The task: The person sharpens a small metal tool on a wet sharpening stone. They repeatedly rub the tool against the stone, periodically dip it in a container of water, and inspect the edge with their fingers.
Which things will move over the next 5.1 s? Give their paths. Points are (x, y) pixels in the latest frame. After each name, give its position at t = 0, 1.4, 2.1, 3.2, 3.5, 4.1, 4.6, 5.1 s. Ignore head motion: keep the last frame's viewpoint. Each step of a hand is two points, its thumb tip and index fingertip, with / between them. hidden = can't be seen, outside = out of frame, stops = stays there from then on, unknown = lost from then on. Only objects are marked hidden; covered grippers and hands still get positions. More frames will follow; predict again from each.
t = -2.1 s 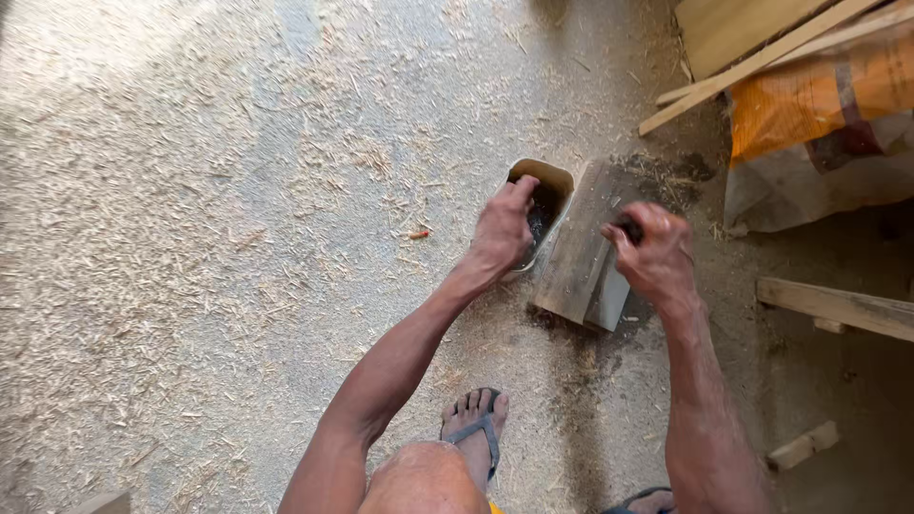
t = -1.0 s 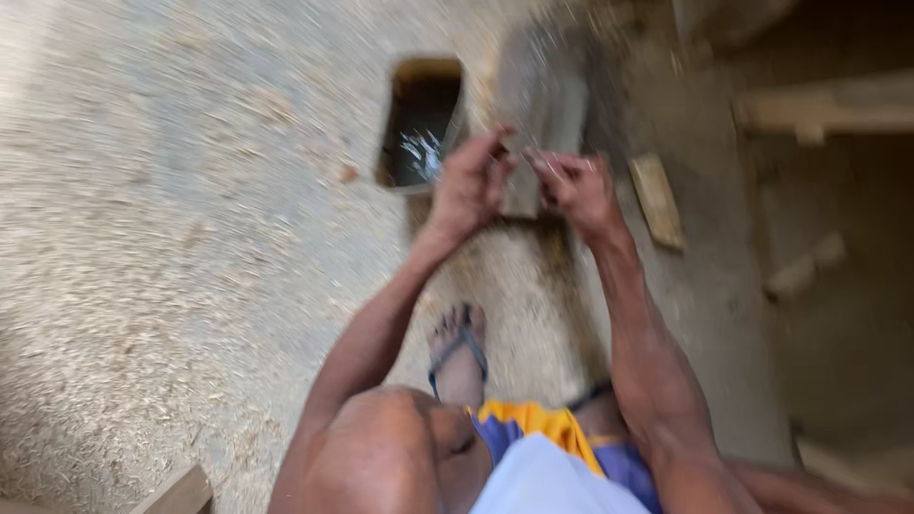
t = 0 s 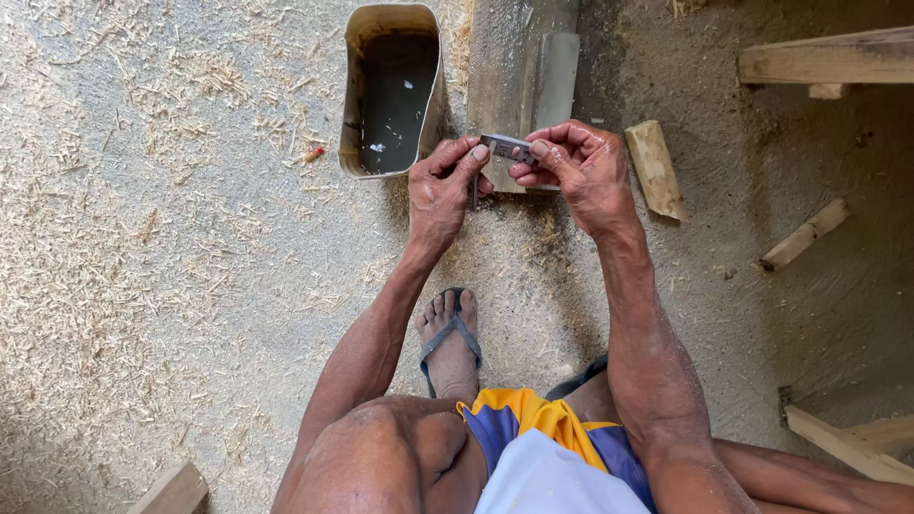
small slotted metal blade: (510, 148) (524, 162) (568, 144) hidden hidden hidden hidden hidden
thin dark metal blade: (476, 190) (480, 190) (514, 177) hidden hidden hidden hidden hidden
left hand: (483, 153)/(487, 140) (491, 154)/(495, 139) (531, 182)/(528, 163) (532, 181)/(531, 162) (524, 177)/(529, 159) (531, 179)/(535, 164) (531, 176)/(529, 159) (534, 174)/(537, 155)
right hand: (538, 141)/(530, 140) (555, 154)/(537, 157) (564, 159)/(585, 119) (574, 129)/(581, 80) (578, 96)/(579, 61) (579, 80)/(571, 67) (579, 89)/(572, 60) (578, 133)/(578, 93)

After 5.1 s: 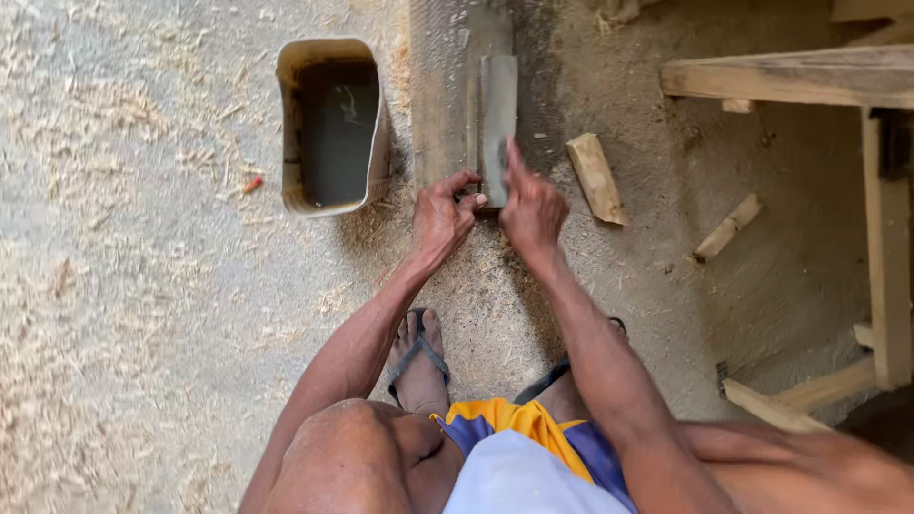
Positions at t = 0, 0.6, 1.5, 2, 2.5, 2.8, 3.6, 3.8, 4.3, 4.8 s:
small slotted metal blade: hidden hidden hidden (508, 64) (511, 48) (513, 38) (475, 181) (482, 181) (484, 173) (496, 173)
thin dark metal blade: hidden hidden hidden hidden hidden hidden (434, 205) (443, 212) (442, 216) (444, 227)
left hand: (481, 192)/(482, 173) (470, 194)/(473, 179) (477, 188)/(476, 171) (479, 194)/(475, 179) (479, 196)/(476, 177) (479, 186)/(478, 167) (449, 163)/(451, 159) (460, 179)/(459, 168) (457, 177)/(457, 168) (463, 191)/(459, 163)
right hand: (519, 149)/(515, 112) (515, 107)/(514, 66) (513, 144)/(510, 104) (515, 97)/(510, 63) (511, 141)/(512, 100) (515, 63)/(525, 15) (503, 176)/(479, 186) (504, 177)/(492, 179) (510, 172)/(507, 161) (526, 158)/(521, 153)

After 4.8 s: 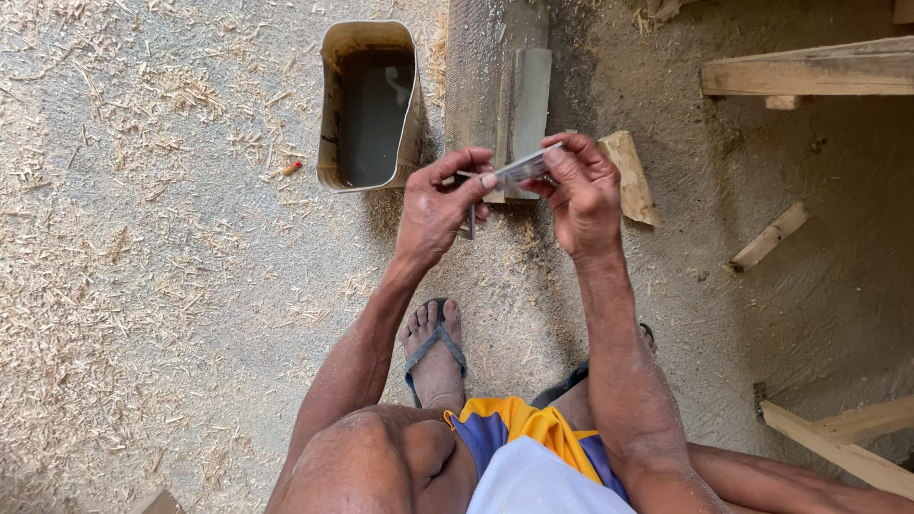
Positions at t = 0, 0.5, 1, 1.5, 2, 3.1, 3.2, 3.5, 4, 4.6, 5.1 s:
small slotted metal blade: (526, 166) (542, 171) (539, 125) (539, 94) (538, 61) (536, 60) (531, 179) hidden hidden hidden hidden
thin dark metal blade: (470, 217) (481, 159) (497, 81) (481, 109) hidden hidden hidden hidden hidden hidden hidden
left hand: (491, 181)/(490, 155) (379, 103)/(387, 80) (498, 48)/(512, 44) (478, 91)/(487, 60) (476, 141)/(483, 119) (513, 185)/(505, 171) stops
right hand: (557, 153)/(552, 147) (540, 179)/(553, 144) (544, 133)/(544, 112) (543, 147)/(534, 126) (551, 91)/(537, 73) (549, 102)/(534, 84) (554, 144)/(531, 115) (546, 122)/(534, 110) (548, 146)/(531, 123) (551, 145)/(529, 119) (547, 134)/(528, 116)

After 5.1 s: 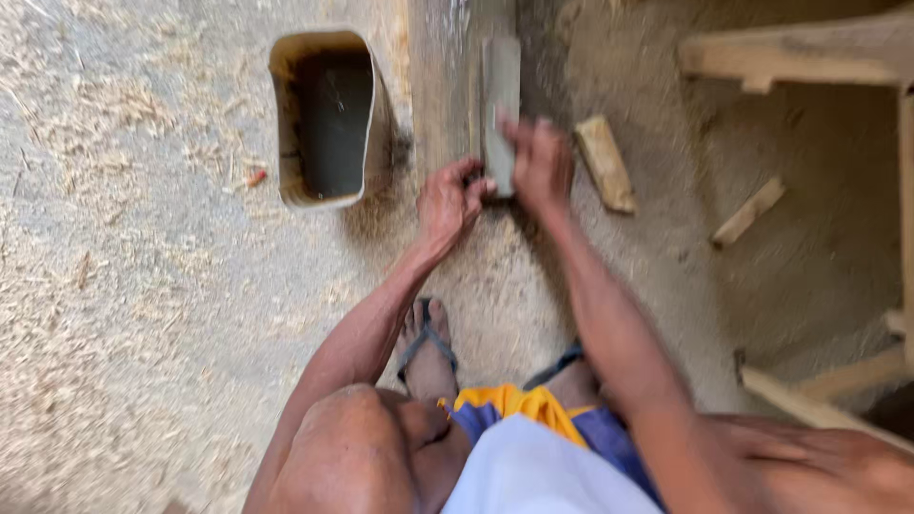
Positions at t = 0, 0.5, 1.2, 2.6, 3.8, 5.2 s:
small slotted metal blade: hidden hidden (506, 51) hidden (512, 155) (501, 154)
right hand: (520, 123)/(500, 105) (517, 73)/(504, 57) (520, 88)/(506, 70) (522, 108)/(502, 79) (502, 137)/(500, 149) (500, 146)/(495, 152)

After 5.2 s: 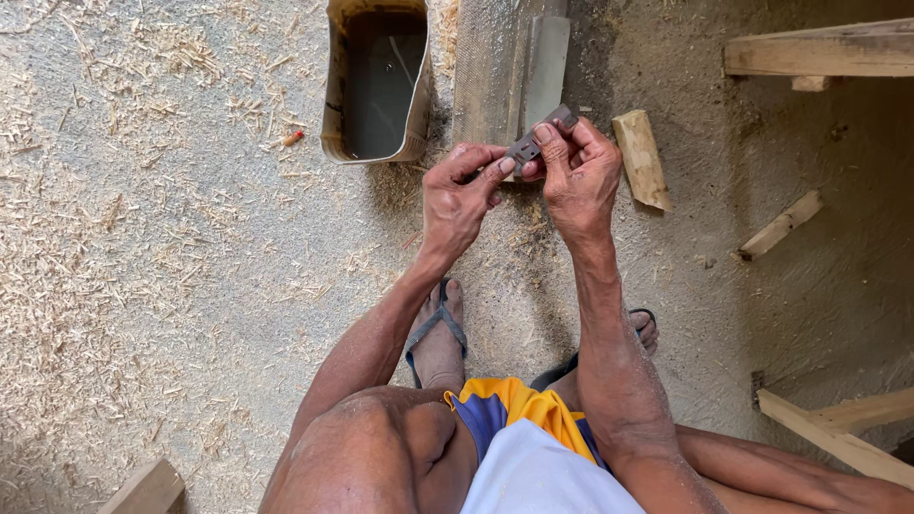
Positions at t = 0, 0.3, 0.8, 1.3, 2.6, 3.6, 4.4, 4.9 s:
small slotted metal blade: (540, 138) (517, 109) (469, 78) (429, 52) (548, 128) (544, 133) (560, 131) (571, 129)
thin dark metal blade: hidden (446, 173) (475, 179) hidden (503, 164) (505, 156) stops
left hand: (509, 166)/(511, 151) (487, 157)/(478, 132) (497, 168)/(495, 161) (499, 171)/(500, 152) (516, 166)/(510, 149) (518, 159)/(513, 145) stops
right hand: (541, 129)/(534, 136) (514, 98)/(513, 107) (402, 83)/(402, 85) (453, 65)/(423, 41) (559, 120)/(566, 82) (557, 112)/(559, 67) (622, 12)/(609, 13) (570, 96)/(570, 98)

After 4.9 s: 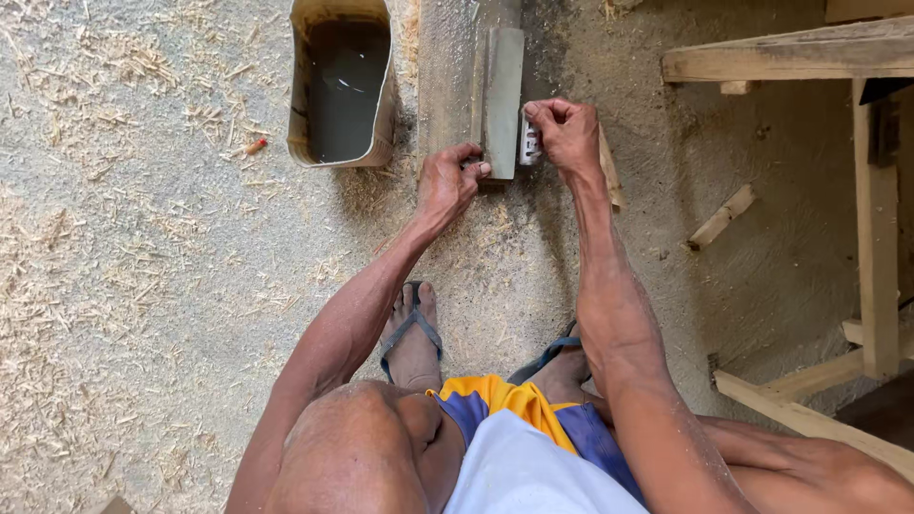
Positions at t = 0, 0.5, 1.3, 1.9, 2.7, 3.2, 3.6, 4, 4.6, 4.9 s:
small slotted metal blade: (530, 140) (517, 143) (518, 138) hidden hidden hidden (503, 164) (504, 163) (506, 162) (529, 47)
thin dark metal blade: (471, 161) (471, 167) (469, 171) hidden hidden (356, 71) (346, 51) (509, 36) (458, 108) (454, 117)
left hand: (482, 166)/(482, 153) (484, 173)/(478, 157) (484, 178)/(478, 161) (480, 169)/(476, 158) (484, 167)/(482, 150) (352, 73)/(368, 36) (351, 45)/(357, 25) (510, 36)/(521, 7) (465, 110)/(468, 88) (472, 118)/(476, 96)
right hand: (528, 109)/(527, 111) (514, 131)/(524, 106) (512, 150)/(521, 109) (522, 97)/(516, 68) (527, 105)/(512, 78) (520, 125)/(509, 102) (507, 152)/(499, 125) (508, 85)/(505, 93) (522, 117)/(506, 96) (534, 48)/(536, 27)

